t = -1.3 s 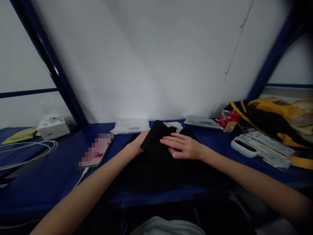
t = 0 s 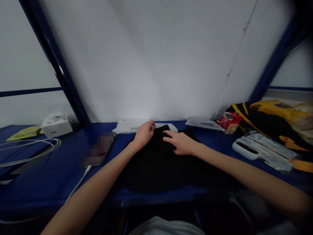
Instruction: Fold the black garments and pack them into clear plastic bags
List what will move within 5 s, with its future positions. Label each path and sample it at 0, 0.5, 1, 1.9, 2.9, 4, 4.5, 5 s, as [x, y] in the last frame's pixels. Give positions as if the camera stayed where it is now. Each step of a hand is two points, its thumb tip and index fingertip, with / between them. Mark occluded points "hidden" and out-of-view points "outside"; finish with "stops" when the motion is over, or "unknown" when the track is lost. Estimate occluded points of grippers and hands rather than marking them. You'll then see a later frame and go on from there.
black garment: [163, 138] [163, 140] [161, 137] [161, 132] [163, 131] [163, 131] [161, 130] [160, 128]
clear plastic bag: [168, 126] [168, 126] [165, 126] [162, 123] [163, 122] [162, 122] [159, 122] [156, 121]
right hand: [173, 150]/[163, 142] [172, 150]/[163, 145] [169, 145]/[164, 136] [159, 127]/[159, 123] [166, 136]/[163, 125] [167, 135]/[168, 133] [168, 133]/[165, 131] [165, 131]/[161, 125]

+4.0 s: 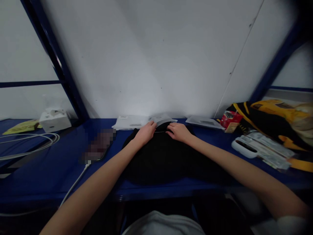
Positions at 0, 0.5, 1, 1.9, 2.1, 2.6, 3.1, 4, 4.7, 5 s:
black garment: [163, 128] [162, 127] [160, 125] [167, 132] [166, 131] [166, 129] [168, 127] [172, 130] [172, 127] [172, 125]
clear plastic bag: [162, 119] [160, 119] [156, 117] [165, 124] [165, 122] stops
right hand: [167, 132]/[168, 130] [168, 130]/[165, 128] [166, 128]/[161, 122] [176, 138]/[172, 137] [171, 137]/[171, 135] [169, 132]/[172, 135] [182, 128]/[180, 120] [179, 127]/[176, 122] [169, 127]/[167, 128] [176, 127]/[174, 120]

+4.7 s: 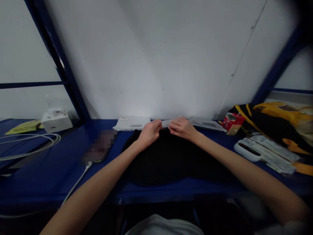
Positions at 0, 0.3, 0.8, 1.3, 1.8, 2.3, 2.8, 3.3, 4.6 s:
black garment: [174, 128] [174, 127] [174, 131] [173, 133] [174, 133] [165, 133] hidden hidden hidden
clear plastic bag: [166, 123] [168, 123] [168, 127] [173, 125] [174, 125] [165, 125] [162, 123] [163, 123] [187, 108]
left hand: [161, 127]/[161, 132] [156, 126]/[155, 130] [168, 139]/[164, 130] [169, 134]/[168, 125] [165, 129]/[171, 125] [152, 134]/[158, 130] [153, 128]/[153, 130] [149, 129]/[153, 129] [123, 116]/[123, 118]
right hand: [170, 129]/[169, 130] [178, 129]/[176, 122] [174, 134]/[177, 134] [181, 138]/[181, 132] [184, 131]/[182, 132] [172, 135]/[169, 132] [159, 132]/[159, 130] [168, 129]/[166, 130] [197, 116]/[196, 106]

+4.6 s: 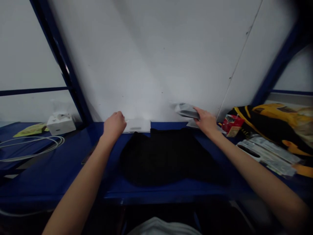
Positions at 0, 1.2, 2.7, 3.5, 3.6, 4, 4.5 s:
clear plastic bag: [186, 110] [205, 119] stops
left hand: [123, 119]/[123, 120] [149, 134]/[149, 130] [150, 140]/[151, 139] [153, 141]/[153, 140] [152, 139]/[153, 140] [139, 176]/[143, 170] [131, 173]/[134, 176]
right hand: [196, 118]/[194, 109] [188, 129]/[185, 126] [195, 138]/[192, 138] [193, 139]/[192, 140] [193, 138]/[193, 138] [208, 170]/[206, 166] [219, 167]/[218, 168]

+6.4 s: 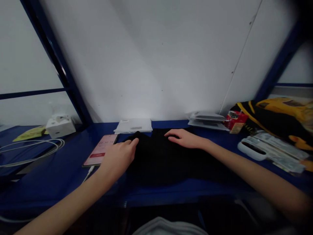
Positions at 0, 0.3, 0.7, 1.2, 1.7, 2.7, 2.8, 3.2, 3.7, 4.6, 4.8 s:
black garment: [168, 154] [172, 153] [182, 150] [177, 150] [176, 148] [187, 141] [186, 136] [184, 136] [172, 138] [180, 119] [180, 120]
left hand: [132, 147]/[136, 143] [147, 141]/[153, 131] [169, 162]/[184, 156] [166, 145]/[163, 137] [152, 135]/[157, 125] [185, 155]/[183, 149] [184, 151]/[184, 148] [181, 150]/[183, 148] [166, 139]/[171, 136] [128, 131]/[129, 129] [127, 131]/[129, 130]
right hand: [170, 139]/[164, 137] [179, 132]/[175, 133] [182, 130]/[178, 132] [183, 131]/[179, 132] [185, 129]/[182, 130] [187, 128]/[184, 128] [186, 129]/[181, 129] [187, 134]/[180, 131] [177, 148]/[169, 134] [184, 122]/[185, 118] [184, 123]/[183, 118]

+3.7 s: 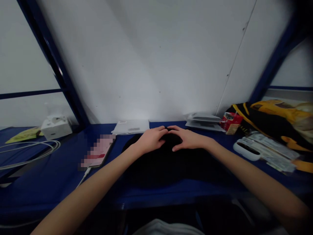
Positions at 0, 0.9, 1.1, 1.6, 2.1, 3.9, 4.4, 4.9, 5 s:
black garment: [170, 139] [177, 121] [177, 121] [181, 119] [186, 113] hidden [160, 134] [161, 132] hidden
clear plastic bag: [131, 127] [134, 126] [133, 126] [136, 126] [168, 135] [165, 128] [165, 128] [162, 128] [161, 128]
left hand: [163, 140]/[168, 137] [126, 132]/[127, 130] [125, 133]/[127, 131] [126, 126]/[128, 124] [155, 141]/[161, 134] [154, 134]/[152, 137] [155, 138]/[151, 136] [154, 133]/[153, 134] [155, 134]/[154, 134]
right hand: [174, 149]/[167, 135] [181, 123]/[182, 119] [181, 124]/[181, 119] [185, 120]/[186, 114] [189, 118]/[191, 109] unknown

